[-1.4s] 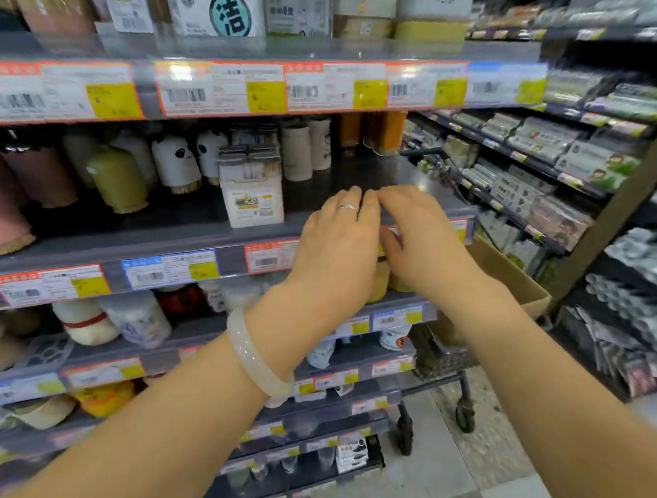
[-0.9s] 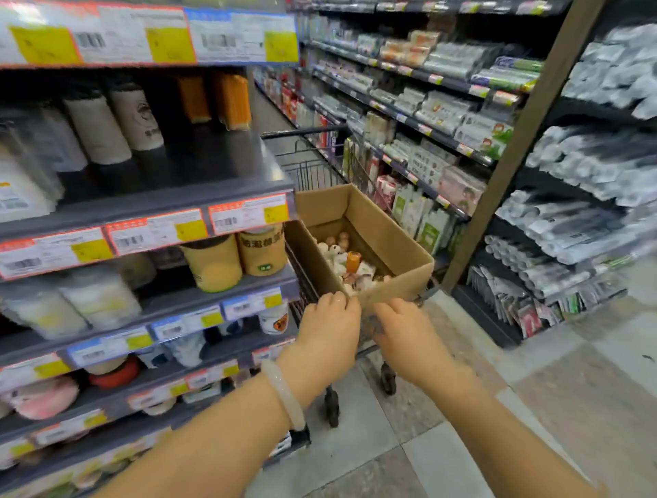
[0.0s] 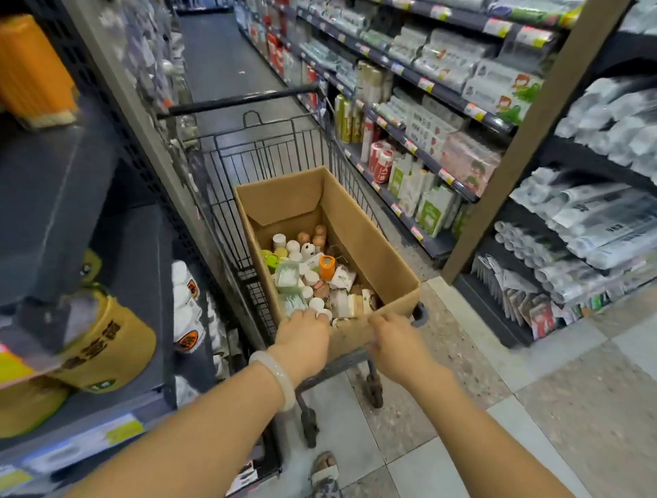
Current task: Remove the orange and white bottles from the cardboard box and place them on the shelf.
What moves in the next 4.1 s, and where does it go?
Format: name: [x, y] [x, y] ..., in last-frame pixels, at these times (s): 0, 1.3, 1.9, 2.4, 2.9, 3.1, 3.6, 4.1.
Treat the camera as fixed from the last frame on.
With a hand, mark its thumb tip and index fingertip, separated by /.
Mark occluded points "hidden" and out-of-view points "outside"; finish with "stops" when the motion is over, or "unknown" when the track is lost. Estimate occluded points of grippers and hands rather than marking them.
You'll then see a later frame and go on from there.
white toothpick box with clear lid: [347, 305] [336, 296] [316, 274] [308, 283] [312, 288] [311, 285] [306, 276] [307, 261]
white toothpick box with clear lid: [342, 277] [342, 277] [342, 277] [340, 277] [341, 277] [340, 272] [327, 263] [329, 246]
left hand: [313, 343]/[317, 319] [328, 313]/[321, 314] [312, 280]/[308, 283] [307, 287]/[302, 288] [312, 293]/[303, 295] [310, 289]/[301, 293] [307, 280]/[301, 284] [311, 266]/[300, 267]
right hand: [373, 338]/[369, 319] [331, 292]/[347, 299] [323, 274]/[329, 273] [335, 286]/[347, 285] [325, 281]/[342, 288] [324, 279]/[341, 288] [319, 275]/[331, 260] [334, 252]/[335, 240]

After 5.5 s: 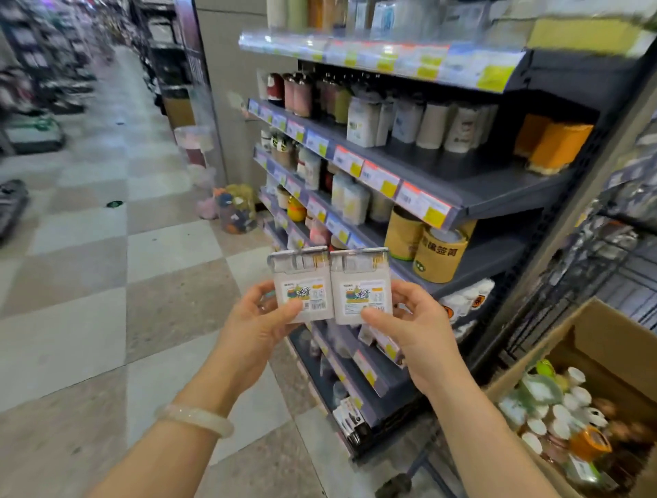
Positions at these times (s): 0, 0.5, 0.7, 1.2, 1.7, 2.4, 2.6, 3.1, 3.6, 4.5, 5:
white toothpick box with clear lid: [302, 284] [288, 170] [297, 151] [312, 122] [316, 121] [321, 117] [320, 115] [321, 114] [337, 108] [360, 126] [364, 129]
white toothpick box with clear lid: [361, 285] [333, 171] [338, 150] [340, 129] [353, 124] [364, 132] [366, 133] [378, 133] [377, 125] [374, 109] [374, 109]
left hand: [299, 301]/[292, 282] [284, 183]/[281, 167] [294, 163]/[293, 149] [308, 133]/[311, 122] [314, 132]/[318, 119] [317, 129]/[321, 116] [317, 127]/[321, 114] [317, 126]/[322, 112] [336, 122]/[341, 103] [343, 132]/[379, 127] [351, 136]/[381, 133]
right hand: [362, 311]/[375, 284] [331, 192]/[345, 171] [335, 169]/[350, 149] [333, 137]/[345, 121] [343, 132]/[354, 117] [355, 138]/[366, 134] [355, 136]/[371, 136] [366, 136]/[384, 136] [339, 124]/[346, 109] [349, 137]/[373, 132] [354, 138]/[377, 130]

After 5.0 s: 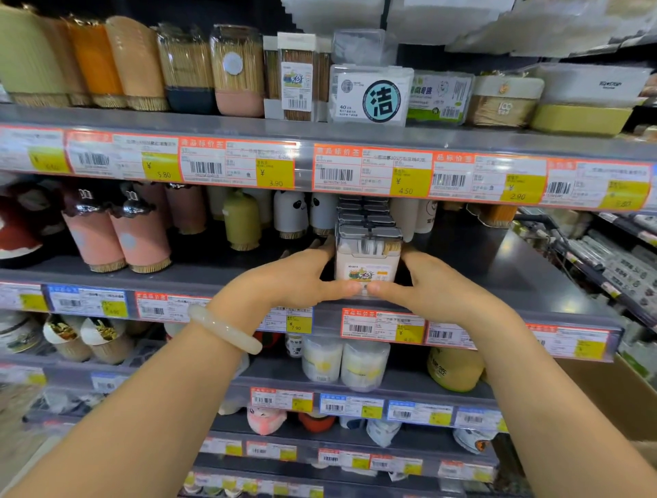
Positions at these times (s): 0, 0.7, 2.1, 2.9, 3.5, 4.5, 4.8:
left hand: [372, 284]/[355, 245] [363, 280]/[355, 248] [366, 357]/[352, 280] outside outside [572, 400]/[550, 382] [560, 410]/[538, 395]
right hand: [363, 281]/[366, 248] [361, 281]/[364, 249] [404, 327]/[410, 278] outside outside [598, 398]/[585, 385] [581, 404]/[566, 391]

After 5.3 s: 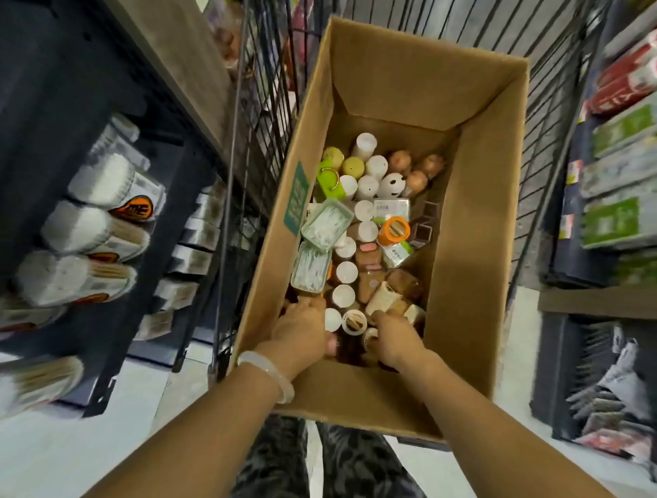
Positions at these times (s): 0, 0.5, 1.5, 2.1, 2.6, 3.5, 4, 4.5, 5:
orange toothpick bottle: [393, 231] [393, 233] [374, 260] [316, 271] [313, 283] [316, 288] [338, 261] [330, 303] [258, 480]
white ribbed toothpick bottle: [354, 322] [354, 322] [354, 322] [354, 322] [353, 321] [372, 293] [399, 254] [396, 305] outside
left hand: [332, 332]/[323, 296] [346, 298]/[342, 274] [387, 286]/[371, 246] [341, 283]/[316, 257] [334, 295]/[309, 269] [338, 304]/[313, 273] [361, 296]/[339, 243] [360, 377]/[332, 279] outside
right hand: [370, 337]/[370, 321] [371, 263]/[399, 244] [381, 258]/[382, 234] [361, 302]/[371, 292] [350, 331]/[355, 298] [365, 306]/[371, 275] [398, 248]/[393, 223] [384, 325]/[381, 264] outside/[419, 497]

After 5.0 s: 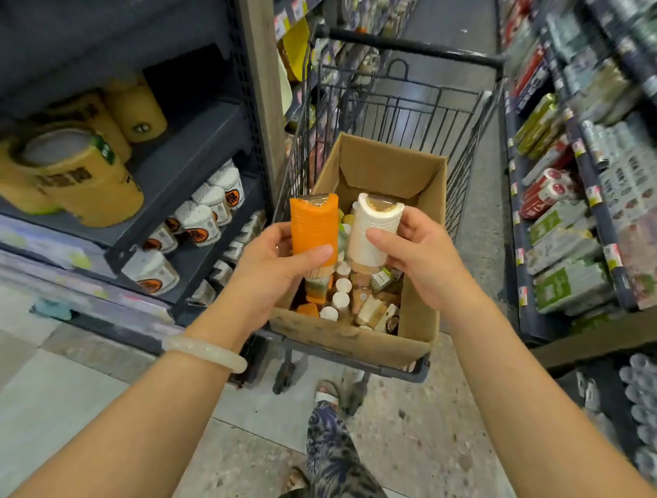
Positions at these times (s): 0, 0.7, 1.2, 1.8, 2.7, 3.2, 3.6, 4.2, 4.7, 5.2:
orange toothpick bottle: [314, 234] [160, 296] outside outside outside outside outside outside outside outside
white ribbed toothpick bottle: [374, 232] [218, 306] outside hidden outside outside outside outside outside outside
left hand: [330, 253]/[314, 224] [184, 336]/[164, 266] outside outside outside outside outside outside outside outside
right hand: [368, 235]/[372, 207] [222, 307]/[225, 233] outside outside outside outside outside outside outside outside

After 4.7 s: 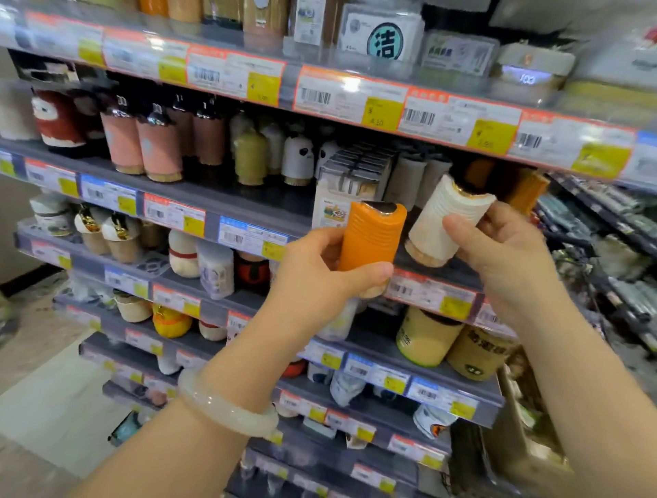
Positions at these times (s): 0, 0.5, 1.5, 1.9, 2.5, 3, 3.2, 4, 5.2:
orange toothpick bottle: [371, 245] [400, 243] [407, 244] [406, 253] [406, 246] [414, 239] [418, 235] [427, 227] [432, 220]
white ribbed toothpick bottle: [447, 221] [458, 228] [433, 211] [439, 210] [470, 217] [465, 218] [467, 220] [470, 224] [471, 226]
left hand: [391, 266]/[367, 230] [419, 266]/[395, 229] [427, 264]/[406, 230] [425, 276]/[403, 239] [427, 266]/[404, 233] [434, 256]/[414, 223] [438, 252]/[418, 219] [445, 244]/[424, 213] [444, 248]/[408, 218]
right hand: [448, 220]/[449, 195] [443, 246]/[461, 218] [419, 229]/[438, 207] [423, 229]/[446, 208] [455, 248]/[473, 207] [447, 249]/[473, 208] [449, 250]/[475, 202] [456, 250]/[479, 201] [457, 254]/[473, 208]

